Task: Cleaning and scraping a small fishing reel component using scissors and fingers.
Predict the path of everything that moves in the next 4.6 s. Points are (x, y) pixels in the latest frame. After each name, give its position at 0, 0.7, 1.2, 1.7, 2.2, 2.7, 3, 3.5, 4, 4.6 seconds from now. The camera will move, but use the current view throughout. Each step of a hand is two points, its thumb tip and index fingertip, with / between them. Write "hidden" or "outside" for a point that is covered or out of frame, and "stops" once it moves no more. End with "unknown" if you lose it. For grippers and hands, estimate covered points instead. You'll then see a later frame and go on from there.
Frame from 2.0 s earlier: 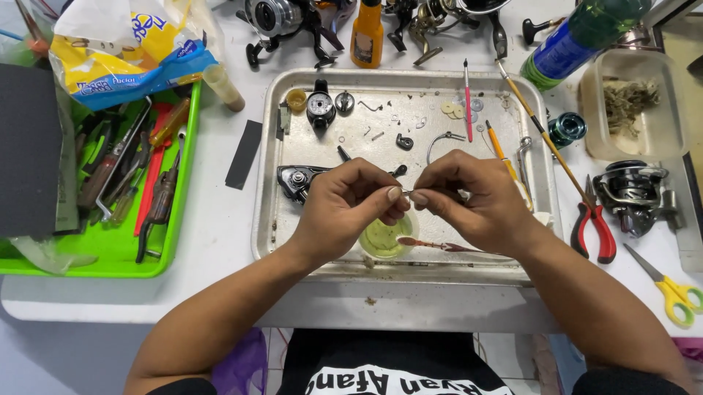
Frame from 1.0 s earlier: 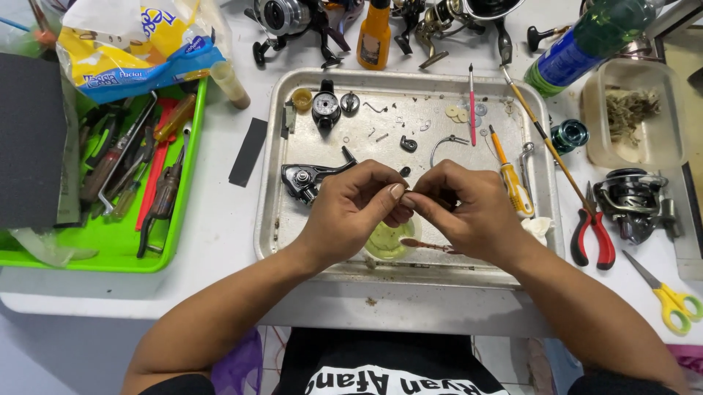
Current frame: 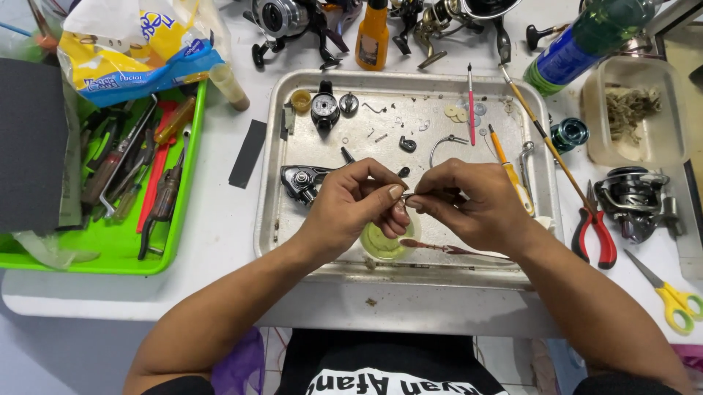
small folded piece of dark sandpaper: (410, 197) (409, 205) (414, 205) (426, 194) (411, 193) (411, 191) (413, 188) (414, 191) (417, 186) (414, 192)
right hand: (414, 196)/(419, 189) (408, 206)/(415, 199) (414, 204)/(423, 199) (426, 193)/(437, 189) (418, 189)/(414, 188) (413, 194)/(413, 184) (415, 189)/(418, 182) stops

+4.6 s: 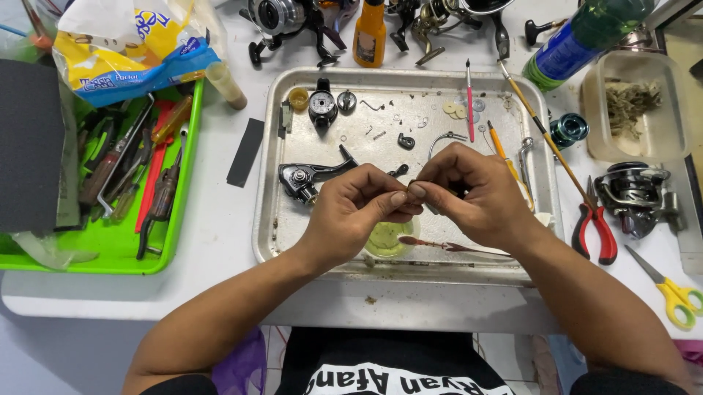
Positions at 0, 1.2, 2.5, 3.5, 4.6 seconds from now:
small folded piece of dark sandpaper: (412, 189) (412, 195) (425, 174) (417, 194) (410, 190)
right hand: (410, 188)/(417, 182) (414, 201)/(419, 197) (431, 176)/(435, 168) (421, 188)/(423, 192) (418, 184)/(412, 189)

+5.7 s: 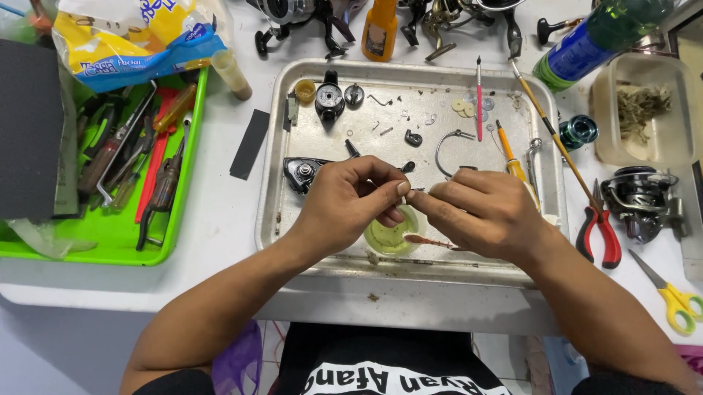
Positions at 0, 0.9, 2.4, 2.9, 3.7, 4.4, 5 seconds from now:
small folded piece of dark sandpaper: hidden hidden (430, 180) (416, 197) (415, 203) (419, 204) (427, 189)
right hand: (427, 194)/(413, 200) (426, 203)/(415, 201) (447, 178)/(433, 176) (424, 206)/(414, 196) (424, 203)/(414, 202) (427, 204)/(417, 202) (441, 190)/(428, 187)

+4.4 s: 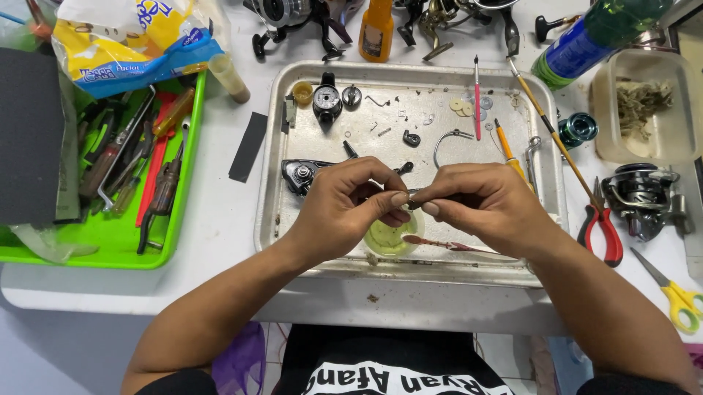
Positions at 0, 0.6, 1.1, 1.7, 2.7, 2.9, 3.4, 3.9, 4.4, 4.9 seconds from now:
small folded piece of dark sandpaper: (415, 204) (422, 188) hidden hidden (417, 200) (417, 194) (420, 188) (417, 190) stops
left hand: (405, 193)/(405, 195) (403, 194)/(407, 192) (403, 191)/(404, 189) (402, 192)/(402, 191) (409, 202)/(409, 192) (409, 201)/(409, 176) (408, 192)/(412, 189) (403, 186)/(405, 185) (406, 192)/(408, 176) (403, 195)/(400, 178)
right hand: (423, 204)/(412, 202) (436, 190)/(423, 187) (423, 192)/(410, 193) (421, 193)/(415, 193) (425, 213)/(419, 204) (425, 201)/(421, 195) (425, 196)/(423, 192) (429, 191)/(418, 189) (424, 198)/(423, 193) (424, 196)/(419, 190)

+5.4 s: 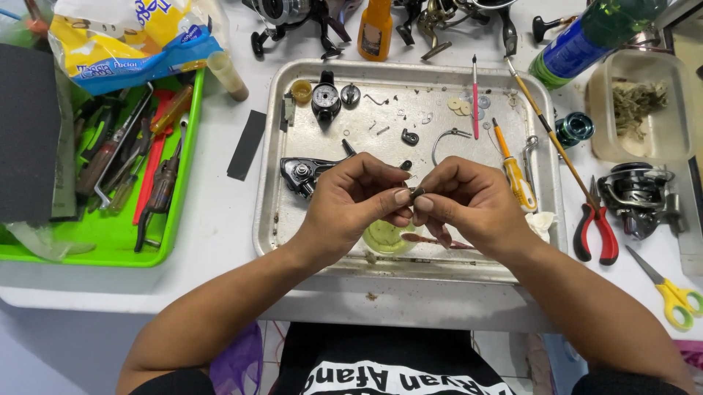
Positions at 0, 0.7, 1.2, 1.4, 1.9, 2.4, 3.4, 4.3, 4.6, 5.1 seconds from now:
small folded piece of dark sandpaper: (416, 194) (415, 196) (417, 198) (413, 191) (415, 199) (415, 194) (426, 181) (432, 164) (431, 168) (430, 173)
left hand: (406, 196)/(406, 178) (405, 198)/(404, 178) (401, 194)/(399, 174) (405, 199)/(404, 181) (406, 199)/(406, 182) (405, 199)/(405, 180) (404, 205)/(399, 151) (403, 200)/(397, 163) (402, 197)/(398, 161) (402, 196)/(411, 168)
right hand: (420, 202)/(421, 193) (420, 199)/(415, 196) (423, 202)/(420, 196) (421, 196)/(417, 190) (421, 201)/(418, 194) (423, 197)/(418, 189) (435, 181)/(429, 179) (455, 164)/(436, 160) (431, 191)/(412, 180) (445, 176)/(433, 166)

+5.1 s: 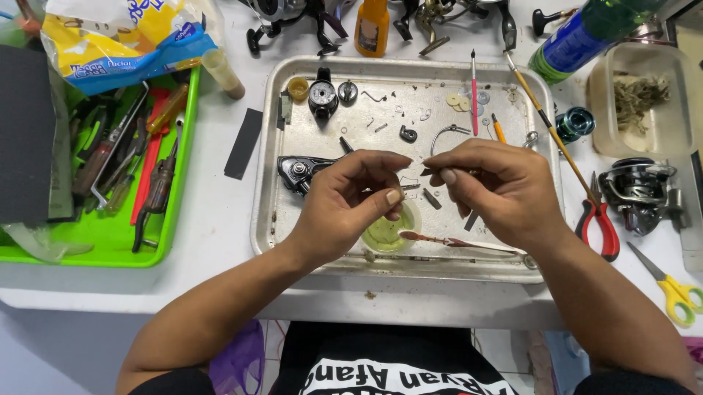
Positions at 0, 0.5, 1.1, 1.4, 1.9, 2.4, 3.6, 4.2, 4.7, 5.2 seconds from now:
small metal reel component: (401, 191) (407, 195) (408, 189) (411, 199) (414, 204) (411, 200) (407, 191) (408, 190) (409, 193) (410, 198)
small folded piece of dark sandpaper: (427, 171) (411, 190) (435, 178) (424, 198) (419, 200) (415, 196) (414, 189) (415, 187) hidden hidden
left hand: (399, 194)/(408, 166) (401, 198)/(409, 181) (402, 191)/(407, 184) (404, 201)/(407, 192) (406, 207)/(419, 176) (407, 204)/(409, 174) (404, 197)/(411, 203) stops
right hand: (443, 174)/(430, 164) (422, 194)/(417, 187) (444, 186)/(434, 172) (433, 200)/(428, 181) (418, 203)/(421, 192) (415, 200)/(420, 189) (419, 196)/(422, 178) (421, 184)/(429, 160) (416, 196)/(420, 163) (416, 202)/(419, 161)

